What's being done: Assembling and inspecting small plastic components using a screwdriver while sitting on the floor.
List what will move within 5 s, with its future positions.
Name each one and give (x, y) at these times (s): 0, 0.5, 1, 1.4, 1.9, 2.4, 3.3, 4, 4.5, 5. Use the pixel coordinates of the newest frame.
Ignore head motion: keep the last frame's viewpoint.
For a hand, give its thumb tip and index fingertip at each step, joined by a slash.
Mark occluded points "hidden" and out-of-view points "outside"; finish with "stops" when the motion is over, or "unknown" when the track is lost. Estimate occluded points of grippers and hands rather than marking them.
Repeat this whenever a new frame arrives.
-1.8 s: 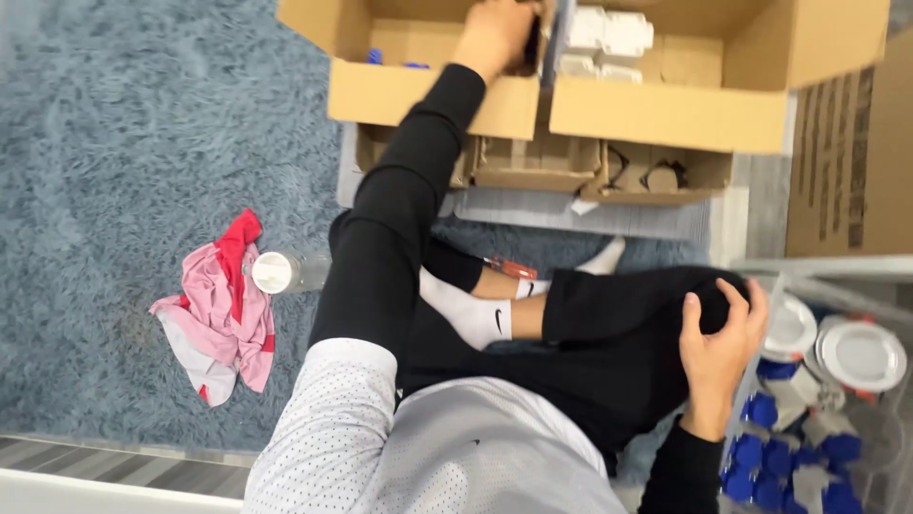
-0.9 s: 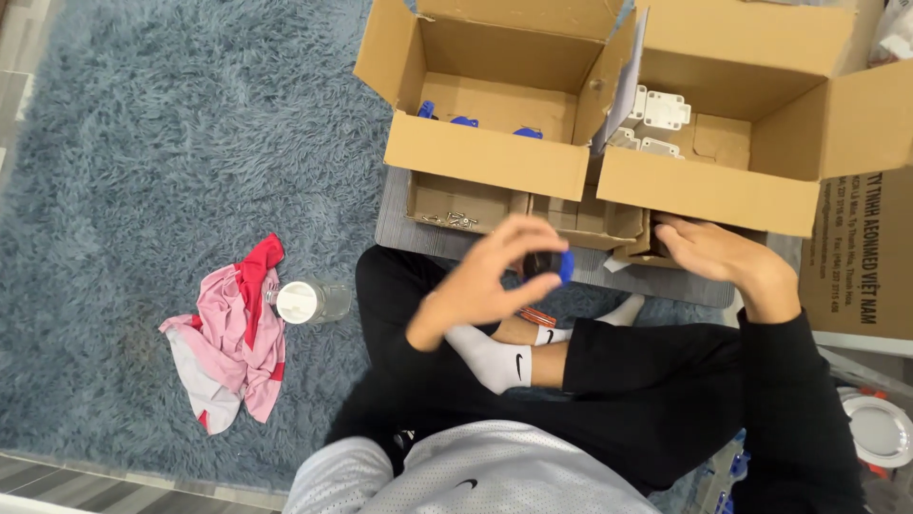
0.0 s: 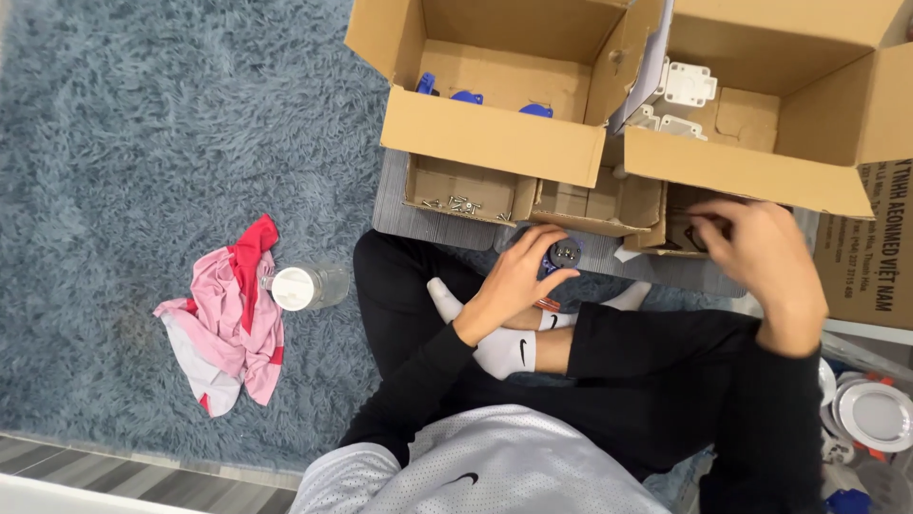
blue and black socket insert: (561, 256) (562, 252) (573, 247) (573, 247) (573, 247) (578, 249) (577, 251) (575, 248) (567, 250) (556, 255)
black rubber gasket: (702, 236) (649, 267) (574, 265) (571, 260) (581, 257) (580, 248) (577, 253) (574, 250) (567, 252) (554, 258)
white plastic socket housing: (689, 84) (689, 84) hidden hidden hidden hidden hidden hidden (693, 78) (746, 73)
left hand: (576, 273)/(565, 235) (576, 274)/(557, 237) (554, 276)/(561, 263) (556, 272)/(560, 243) (562, 259)/(573, 257) (562, 255)/(570, 254) (559, 261)/(564, 263) (580, 289)/(559, 241) (576, 279)/(557, 232) (573, 285)/(552, 234)
right hand: (702, 221)/(691, 213) (688, 277)/(692, 267) (593, 277)/(605, 256) (585, 278)/(598, 257) (591, 269)/(592, 266) (593, 255)/(590, 254) (590, 264)/(584, 266) (669, 248)/(665, 249) (690, 109)/(705, 56) (736, 111)/(783, 63)

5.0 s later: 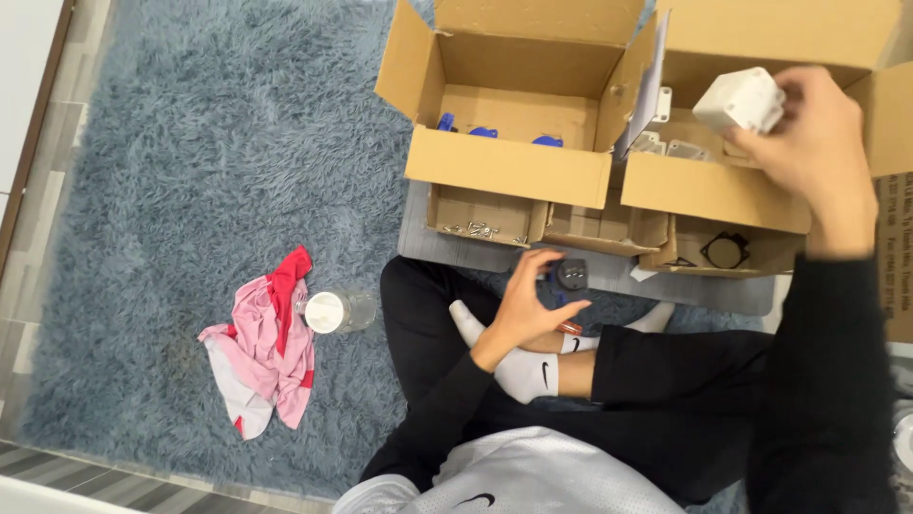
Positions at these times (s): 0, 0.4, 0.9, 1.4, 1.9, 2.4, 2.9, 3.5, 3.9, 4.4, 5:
blue and black socket insert: (568, 277) (562, 302) (578, 321) (574, 324) (538, 357) (514, 335) stops
black rubber gasket: (566, 280) (556, 304) (588, 318) hidden hidden hidden hidden hidden hidden hidden hidden
white plastic socket housing: (739, 103) (640, 293) (600, 313) (599, 316) (549, 333) (528, 324) stops
left hand: (586, 305)/(563, 257) (584, 336)/(554, 278) (592, 343)/(585, 295) (585, 357)/(582, 295) (554, 389)/(546, 311) (532, 354)/(520, 304) (536, 356)/(533, 311) (538, 359)/(535, 314) (539, 357)/(536, 314) stops
right hand: (731, 137)/(772, 92) (663, 306)/(667, 266) (609, 319)/(598, 294) (603, 324)/(592, 305) (568, 341)/(556, 321) (587, 224)/(587, 221) (564, 215)/(573, 237) (534, 202)/(549, 221) (577, 217)/(606, 217) (606, 238)/(603, 199) (563, 248)/(578, 222)

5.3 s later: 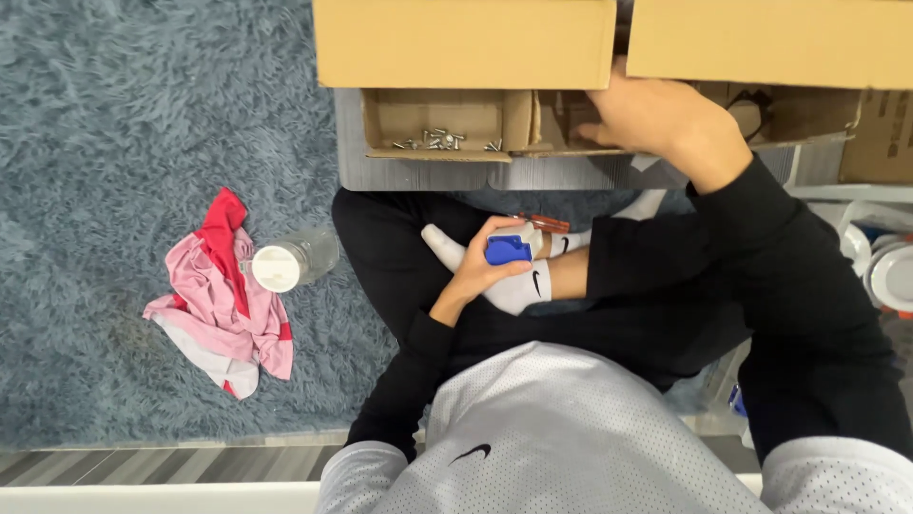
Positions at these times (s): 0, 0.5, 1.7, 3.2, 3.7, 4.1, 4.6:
blue and black socket insert: (506, 250) (507, 248) (534, 261) (582, 264) (580, 222) (571, 195) (574, 184)
white plastic socket housing: (521, 238) (521, 239) (541, 246) (576, 235) (568, 214) (560, 192) (563, 182)
left hand: (529, 266)/(521, 224) (531, 265)/(523, 223) (558, 274)/(551, 223) (604, 296)/(596, 231) (586, 250)/(577, 195) (587, 227)/(560, 164) (583, 212)/(548, 159)
right hand: (579, 130)/(571, 57) (562, 112)/(553, 77) (596, 250)/(594, 239) (607, 221)/(588, 236) (550, 237)/(545, 232) (543, 231)/(541, 214) (551, 223)/(554, 204)

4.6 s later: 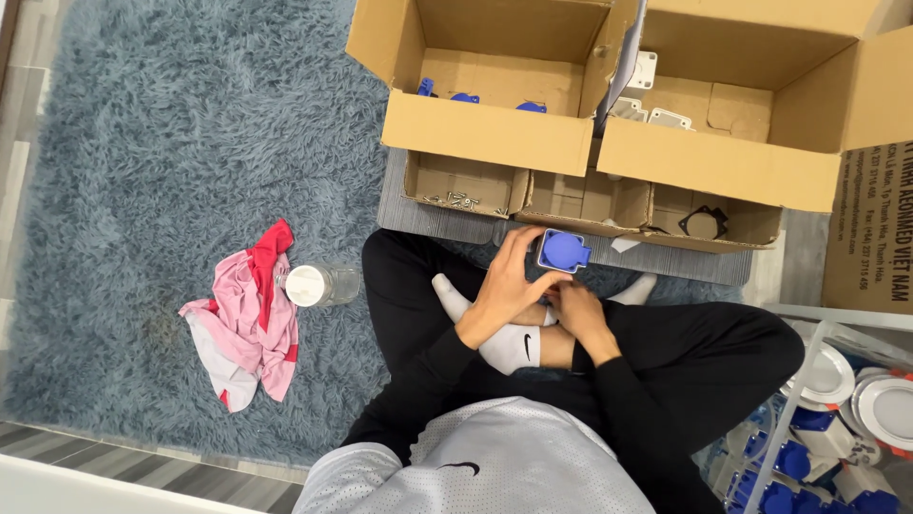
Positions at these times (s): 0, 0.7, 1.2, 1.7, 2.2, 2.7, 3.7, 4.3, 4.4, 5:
orange-handled screwdriver: hidden (611, 317) (549, 199) (516, 206) (574, 210) (592, 226) (600, 247) (665, 219) (689, 214) (660, 220)
small silver screw: hidden hidden hidden (434, 201) (456, 189) (458, 201) (487, 210) (538, 238) (560, 239) (591, 262)
left hand: (569, 276)/(544, 228) (504, 279)/(491, 265) (485, 271)/(477, 265) (486, 275)/(478, 268) (458, 273)/(458, 265) (469, 205)/(462, 186) (488, 197)/(488, 191) (495, 195)/(498, 180) (495, 195)/(498, 178) (580, 280)/(568, 249)
right hand: (552, 299)/(557, 283) (662, 330)/(677, 317) (579, 218)/(613, 199) (534, 208)/(558, 186) (624, 219)/(646, 215) (649, 236)/(670, 235) (636, 271)/(677, 257) (705, 196)/(787, 192) (742, 200)/(849, 188) (676, 194)/(693, 208)

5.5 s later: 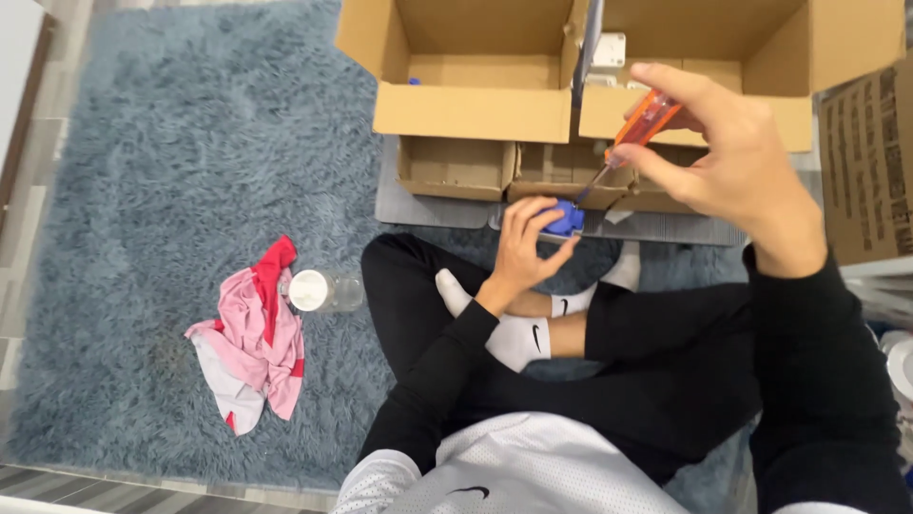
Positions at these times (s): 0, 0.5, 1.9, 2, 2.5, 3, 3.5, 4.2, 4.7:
orange-handled screwdriver: (619, 154) (619, 150) (604, 160) (605, 160) (594, 156) (595, 159) (591, 162) (592, 154) (593, 154)
right hand: (618, 154)/(637, 70) (598, 149)/(618, 77) (596, 151)/(620, 89) (588, 147)/(620, 85) (602, 167)/(580, 82) (581, 164)/(606, 94) (589, 161)/(613, 104) (606, 156)/(612, 90) (599, 157)/(616, 89)

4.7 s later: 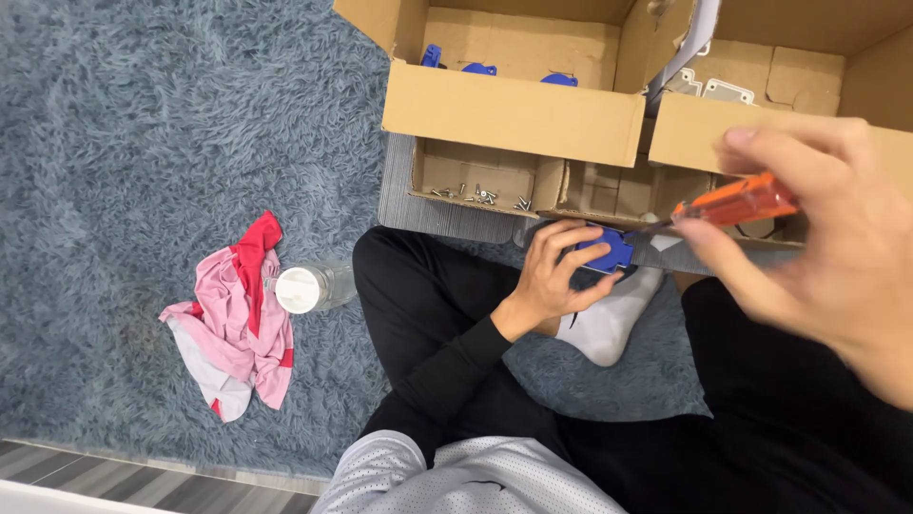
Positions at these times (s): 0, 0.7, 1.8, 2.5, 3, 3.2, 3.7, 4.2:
orange-handled screwdriver: (685, 216) (697, 229) (687, 261) (629, 201) (675, 189) (674, 191) (722, 201) (759, 197)
small silver screw: hidden hidden hidden (523, 171) (526, 180) (525, 185) (542, 189) (536, 189)
left hand: (618, 270)/(604, 247) (619, 272)/(606, 247) (628, 282)/(613, 254) (629, 281)/(616, 252) (562, 246)/(543, 226) (530, 193)/(516, 167) (540, 190)/(531, 169) (524, 184)/(533, 172)
right hand: (688, 216)/(742, 137) (719, 240)/(721, 208) (747, 302)/(751, 247) (665, 219)/(673, 185) (745, 203)/(809, 150) (726, 207)/(821, 166) (789, 209)/(901, 180) (857, 201)/outside

